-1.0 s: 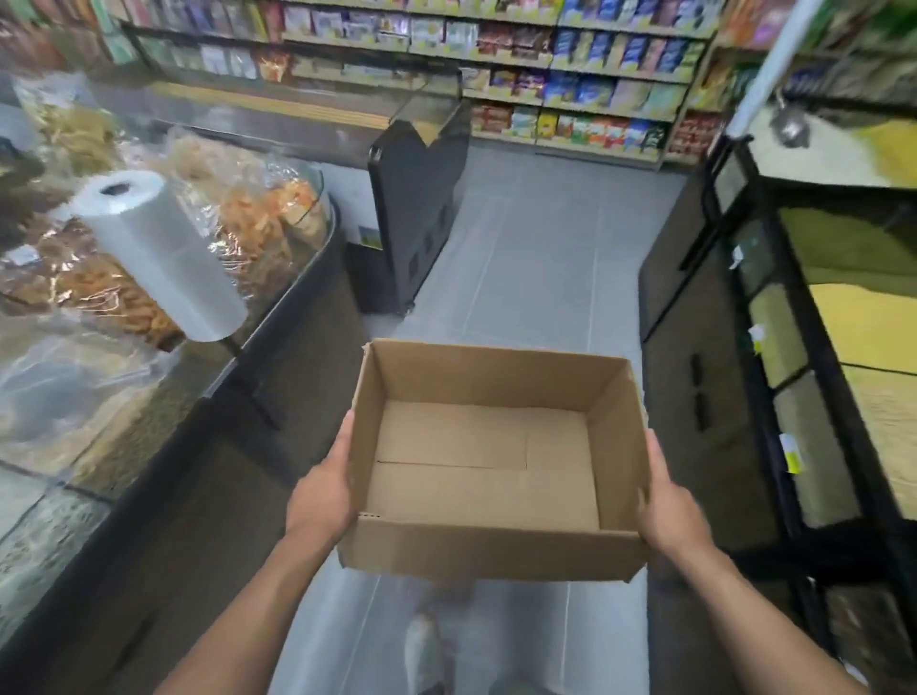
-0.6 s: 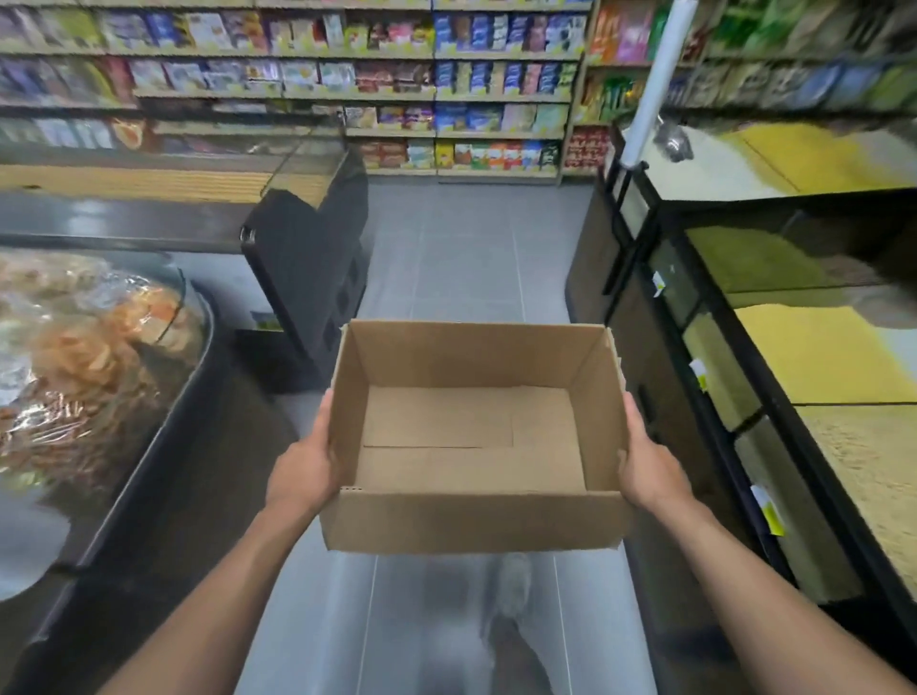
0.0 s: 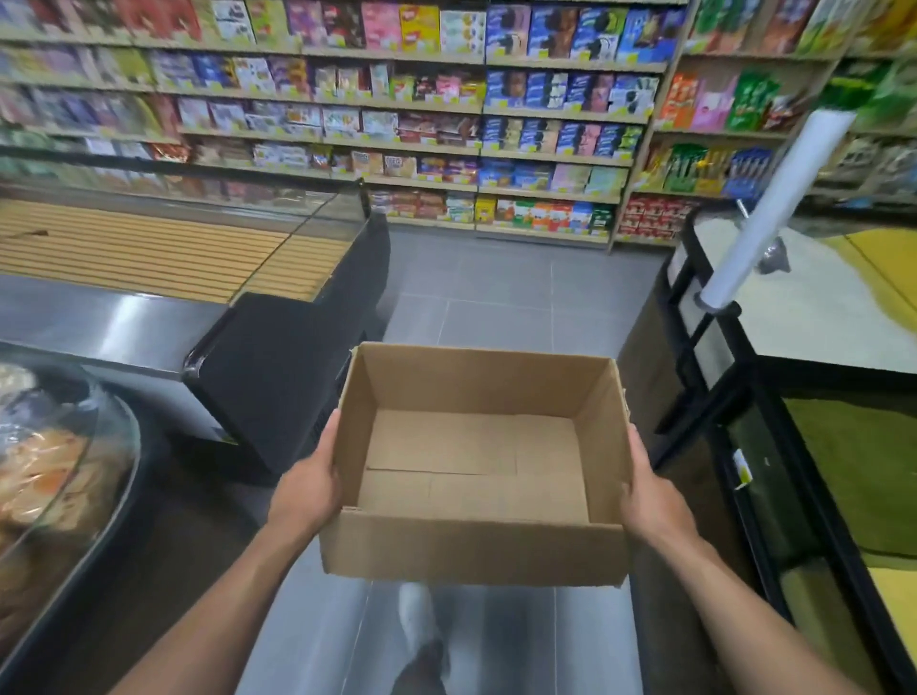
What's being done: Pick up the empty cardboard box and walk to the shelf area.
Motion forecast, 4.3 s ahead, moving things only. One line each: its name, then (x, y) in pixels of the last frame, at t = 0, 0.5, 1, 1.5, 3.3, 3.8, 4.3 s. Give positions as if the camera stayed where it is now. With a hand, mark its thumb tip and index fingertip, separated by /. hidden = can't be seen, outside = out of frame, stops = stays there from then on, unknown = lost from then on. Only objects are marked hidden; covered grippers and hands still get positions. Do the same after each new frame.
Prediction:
empty brown cardboard box: (480, 464) (478, 265) (495, 187) (492, 150) hidden hidden (499, 227)
left hand: (353, 450)/(340, 398) (396, 253)/(387, 221) (429, 185)/(429, 153) (442, 149)/(436, 129) unknown
right hand: (631, 488)/(637, 419) (575, 288)/(584, 247) (561, 202)/(571, 168) (546, 161)/(555, 133) unknown

